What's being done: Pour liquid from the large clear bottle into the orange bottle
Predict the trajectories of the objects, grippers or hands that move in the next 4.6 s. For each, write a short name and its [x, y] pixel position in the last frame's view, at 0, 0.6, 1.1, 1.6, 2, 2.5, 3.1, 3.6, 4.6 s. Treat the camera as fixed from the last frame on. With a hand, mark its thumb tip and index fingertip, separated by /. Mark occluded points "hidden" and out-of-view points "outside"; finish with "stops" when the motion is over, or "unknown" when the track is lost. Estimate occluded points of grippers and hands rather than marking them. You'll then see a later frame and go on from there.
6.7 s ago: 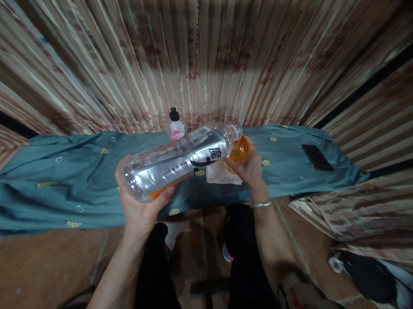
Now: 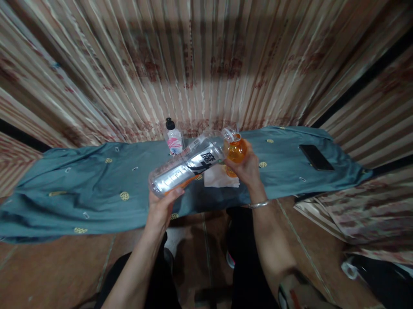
large clear plastic bottle: [192, 162] [192, 166] [195, 165] [193, 164] [192, 165] [189, 166] [185, 166] [182, 166] [180, 166]
left hand: [184, 188]/[166, 170] [184, 190]/[171, 173] [179, 187]/[159, 170] [180, 185]/[157, 168] [179, 187]/[151, 168] [179, 189]/[149, 167] [177, 188]/[149, 170] [174, 189]/[143, 167] [172, 190]/[134, 165]

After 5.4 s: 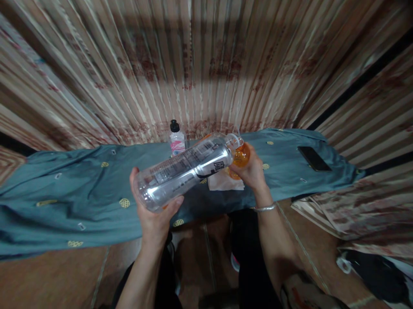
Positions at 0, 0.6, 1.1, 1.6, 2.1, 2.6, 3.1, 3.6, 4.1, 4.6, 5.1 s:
left hand: [182, 197]/[135, 168] [183, 196]/[133, 167] [182, 197]/[131, 168] [183, 197]/[128, 167] stops

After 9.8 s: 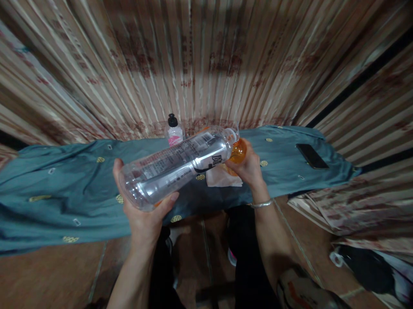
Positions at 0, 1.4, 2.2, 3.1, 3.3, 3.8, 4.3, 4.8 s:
large clear plastic bottle: [177, 166] [177, 165] [189, 165] [214, 169] [215, 169] [204, 166] [193, 161] [180, 172]
left hand: [178, 195]/[117, 160] [177, 195]/[114, 159] [184, 191]/[146, 168] [211, 198]/[192, 182] [213, 201]/[193, 179] [209, 197]/[194, 181] [197, 189]/[181, 175] [193, 191]/[179, 181]
right hand: [224, 160]/[235, 138] [223, 160]/[235, 138] [225, 158]/[238, 139] [230, 153]/[246, 139] [229, 154]/[245, 139] [228, 154]/[245, 140] [230, 155]/[246, 140] [234, 151]/[248, 141]

